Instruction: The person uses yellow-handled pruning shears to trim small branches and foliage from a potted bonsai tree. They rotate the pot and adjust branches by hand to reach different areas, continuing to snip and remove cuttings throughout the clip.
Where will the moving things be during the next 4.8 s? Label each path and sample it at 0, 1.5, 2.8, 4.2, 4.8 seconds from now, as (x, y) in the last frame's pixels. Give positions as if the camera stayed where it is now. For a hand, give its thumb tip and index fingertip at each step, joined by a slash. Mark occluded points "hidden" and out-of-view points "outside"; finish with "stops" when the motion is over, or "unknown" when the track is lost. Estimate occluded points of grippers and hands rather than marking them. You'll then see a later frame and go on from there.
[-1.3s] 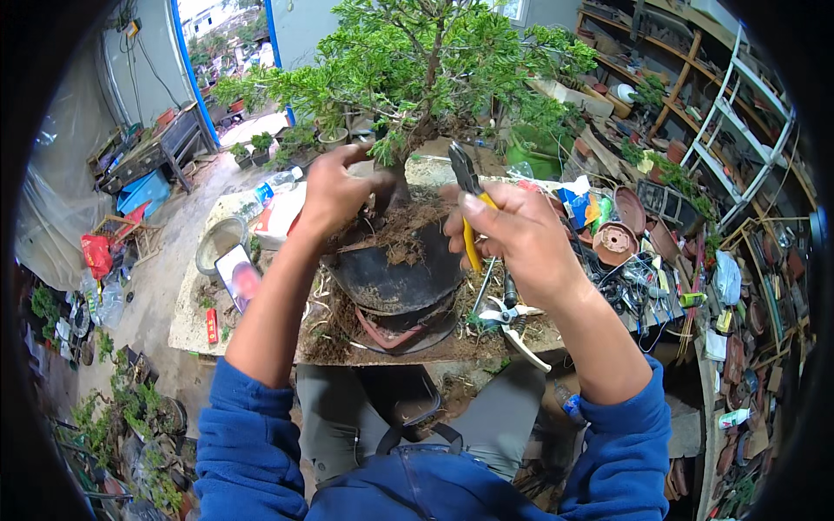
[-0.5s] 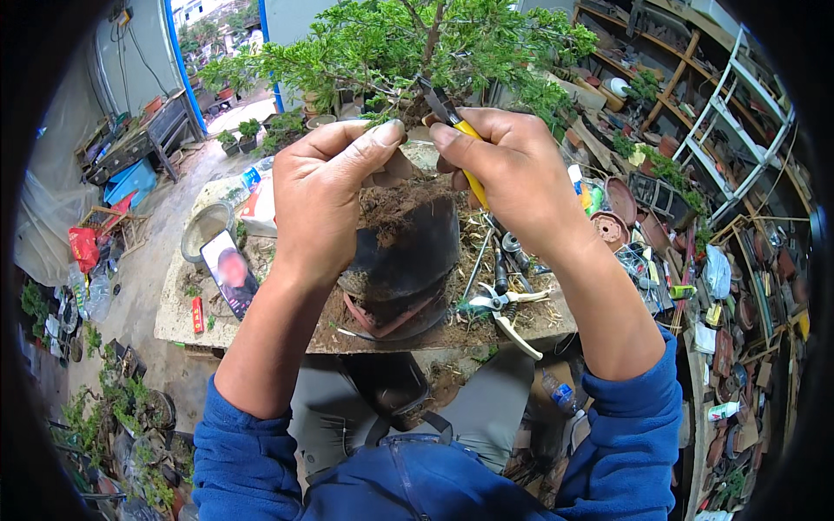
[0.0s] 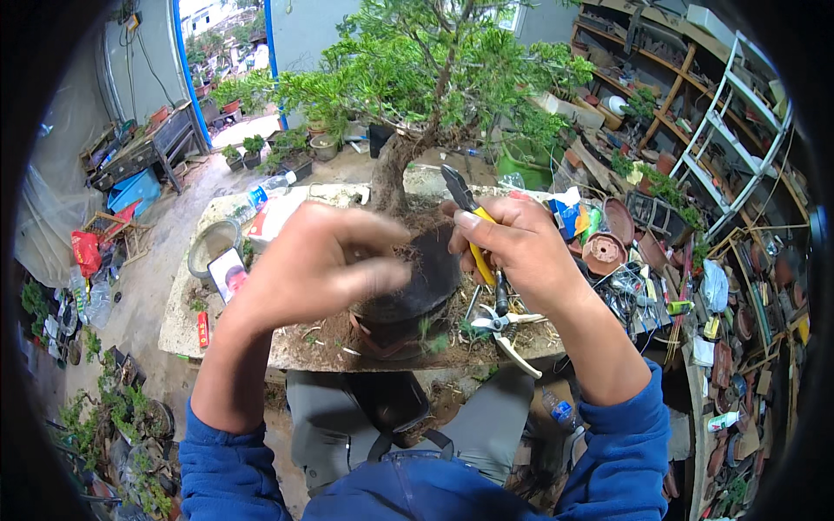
yellow-handled pruning shears: (476, 219) (460, 203) (454, 226) (422, 175) (450, 289)
bonsai tree in black pot: (394, 195) (402, 216) (402, 222) (378, 227) (410, 230)
left hand: (398, 276)/(396, 246) (402, 84)/(388, 66) (369, 45)/(372, 39) (391, 131)/(390, 136) (301, 226)/(286, 160)
right hand: (457, 213)/(457, 248) (456, 204)/(437, 221) (451, 227)/(429, 228) (390, 167)/(385, 183) (431, 325)/(427, 311)

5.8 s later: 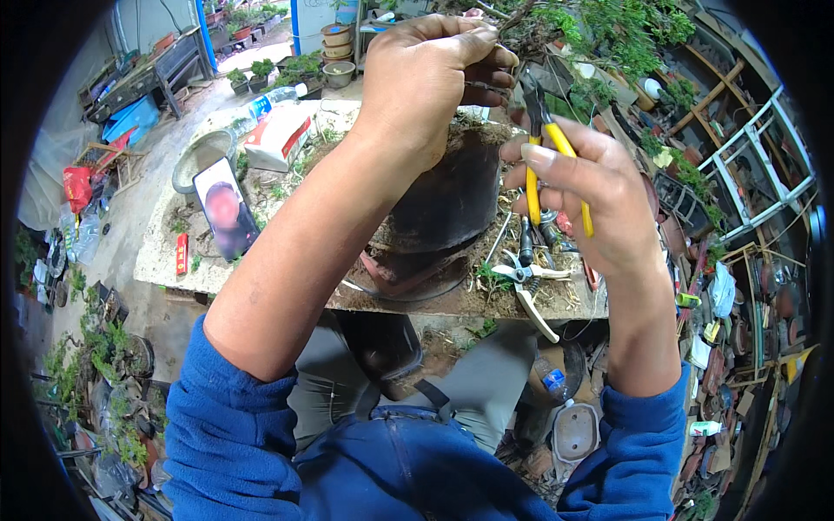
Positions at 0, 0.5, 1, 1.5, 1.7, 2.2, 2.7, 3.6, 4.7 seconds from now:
yellow-handled pruning shears: (543, 133) (537, 78) (528, 113) (477, 84) (483, 92) (532, 121) (553, 135) (552, 163) (576, 126)
bonsai tree in black pot: (443, 159) (440, 161) (436, 124) (431, 116) (439, 118) (444, 125) (458, 128) (467, 125) (470, 117)
left hand: (486, 32)/(492, 37) (488, 37)/(493, 43) (429, 5)/(457, 6) (436, 33)/(432, 38) (433, 49)/(431, 55) (466, 48)/(464, 32) (480, 34)/(462, 13) (513, 37)/(501, 37) (502, 41)/(491, 45)
right hand: (531, 157)/(515, 151) (523, 85)/(515, 94) (505, 129)/(520, 93) (461, 93)/(500, 53) (477, 107)/(501, 62) (548, 119)/(501, 106) (524, 158)/(510, 133) (533, 196)/(526, 128) (569, 158)/(543, 90)

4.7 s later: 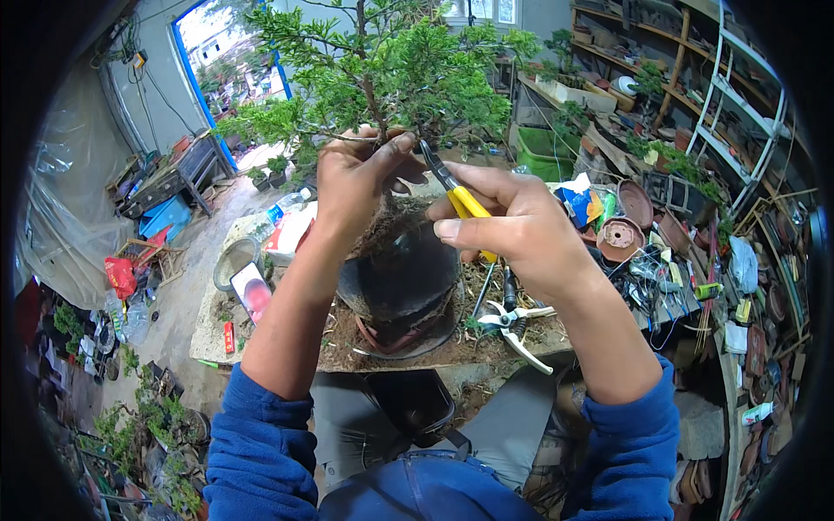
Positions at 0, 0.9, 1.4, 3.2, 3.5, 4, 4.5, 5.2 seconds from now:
yellow-handled pruning shears: (457, 195) (433, 115) (484, 94) (403, 176) (426, 179) (428, 178) (422, 163) (459, 162)
left hand: (405, 138)/(403, 142) (411, 144)/(404, 148) (410, 148)/(408, 154) (355, 158)/(363, 118) (350, 156)/(359, 112) (365, 146)/(364, 136) (383, 153)/(385, 115) (372, 125)/(397, 109)
right hand: (443, 229)/(434, 173) (425, 126)/(429, 144) (466, 123)/(469, 118) (403, 198)/(402, 148) (399, 203)/(401, 174) (412, 199)/(425, 153) (420, 179)/(428, 131) (424, 168)/(443, 139)

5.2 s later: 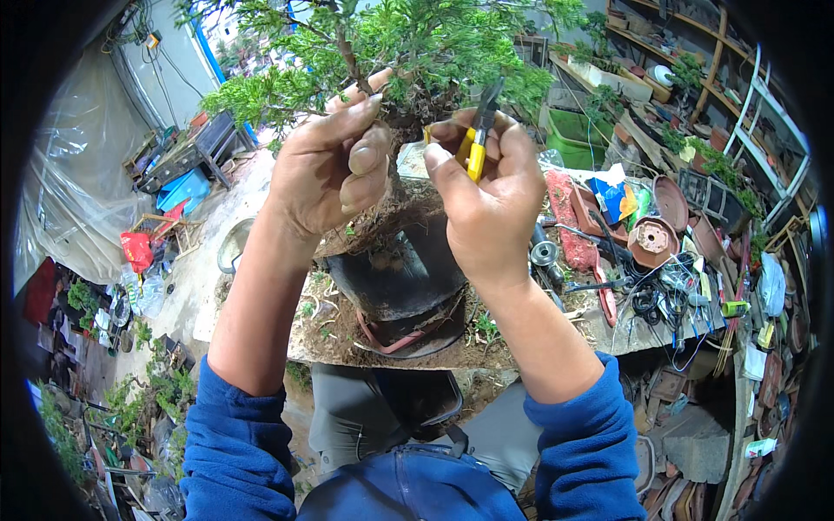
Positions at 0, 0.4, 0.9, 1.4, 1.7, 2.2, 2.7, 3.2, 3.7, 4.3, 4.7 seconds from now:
yellow-handled pruning shears: (476, 143) (472, 195) (526, 223) (548, 272) (556, 301) (575, 293) (499, 222) (455, 156) (431, 192) (436, 177) (438, 169)
bonsai tree in black pot: (394, 206) (409, 217) (401, 211) (392, 204) (400, 207) (400, 228) (409, 199) (412, 222) (399, 235) (399, 244) (397, 247)
left hand: (365, 98)/(398, 78) (391, 84)/(411, 85) (407, 118)/(417, 95) (389, 253)/(379, 229) (360, 235)/(370, 229) (385, 159)/(384, 123) (435, 170)/(418, 142) (406, 186)/(413, 118) (417, 191)/(418, 127) (420, 202)/(429, 162) (416, 203)/(424, 166)
right hand: (432, 150)/(456, 115) (435, 203)/(450, 160) (504, 226)/(512, 193) (528, 268)/(530, 241) (557, 281)/(537, 260) (595, 276)/(557, 266) (484, 276)/(472, 239) (429, 162)/(416, 184) (400, 225)/(431, 253) (399, 180)/(435, 233) (403, 152)/(421, 188)

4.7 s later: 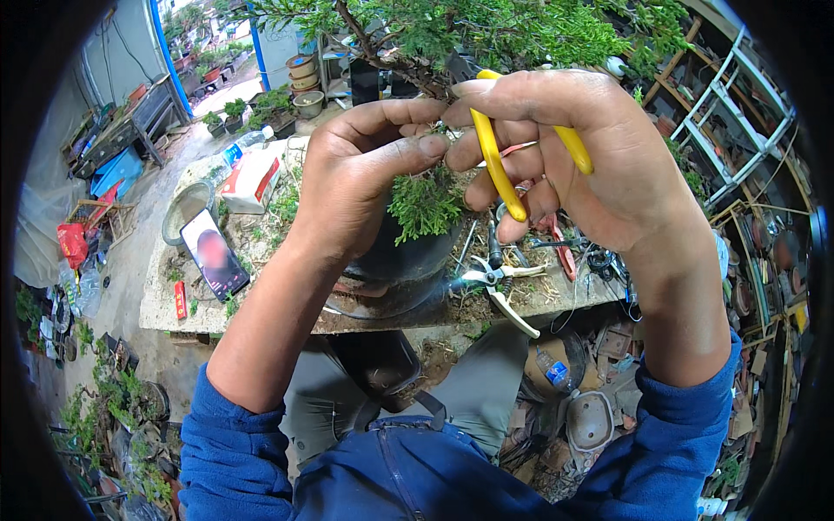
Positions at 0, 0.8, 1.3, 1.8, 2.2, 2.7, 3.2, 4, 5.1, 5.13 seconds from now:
yellow-handled pruning shears: (490, 104) (544, 212) (480, 213) (469, 288) (446, 374) (473, 383) (471, 383) (477, 390) (487, 393) (487, 394)
bonsai tree in black pot: (401, 189) (409, 177) (396, 186) (434, 172) (443, 159) (442, 162) (445, 163) (498, 180) (435, 164) (437, 164)
left hand: (434, 142)/(436, 110) (427, 104)/(435, 112) (423, 87)/(439, 92) (441, 107)/(438, 95) (421, 150)/(397, 141) (403, 115)/(400, 140) (410, 189)/(367, 128) (360, 13)/(424, 12) (389, 119)/(371, 104) (393, 120)/(375, 105)
right hand: (475, 80)/(455, 124) (546, 229)/(507, 215) (458, 266)/(451, 200) (452, 319)/(447, 276) (434, 393)/(431, 365) (465, 390)/(458, 377) (468, 393)/(457, 376) (479, 400)/(461, 382) (485, 404)/(471, 389) (485, 404)/(472, 388)

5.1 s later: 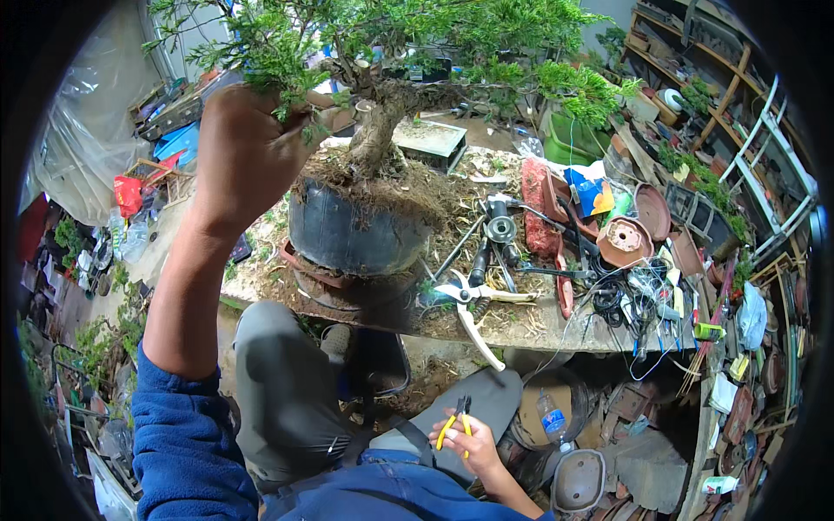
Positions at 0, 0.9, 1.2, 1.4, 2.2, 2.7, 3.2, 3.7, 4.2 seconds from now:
yellow-handled pruning shears: (457, 421) (444, 374) (437, 248) (478, 205) (466, 170) (336, 92) (286, 117) (281, 110) (298, 114)
bonsai tree in black pot: (367, 159) (374, 172) (360, 153) (345, 145) (287, 162) (287, 162) (275, 169) stops
left hand: (330, 119)/(317, 107) (338, 148)/(344, 148) (328, 142)/(346, 137) (330, 214)/(325, 159) (275, 144)/(276, 130) (213, 107)/(230, 87) (237, 99)/(248, 92) (239, 98)/(248, 92) (247, 111)/(254, 103)
right hand: (450, 430)/(445, 412) (417, 406)/(424, 354) (400, 243)/(432, 233) (457, 198)/(471, 192) (437, 172)/(458, 156) (317, 129)/(322, 66) (276, 147)/(289, 97) (275, 135)/(281, 90) (270, 126)/(295, 128)

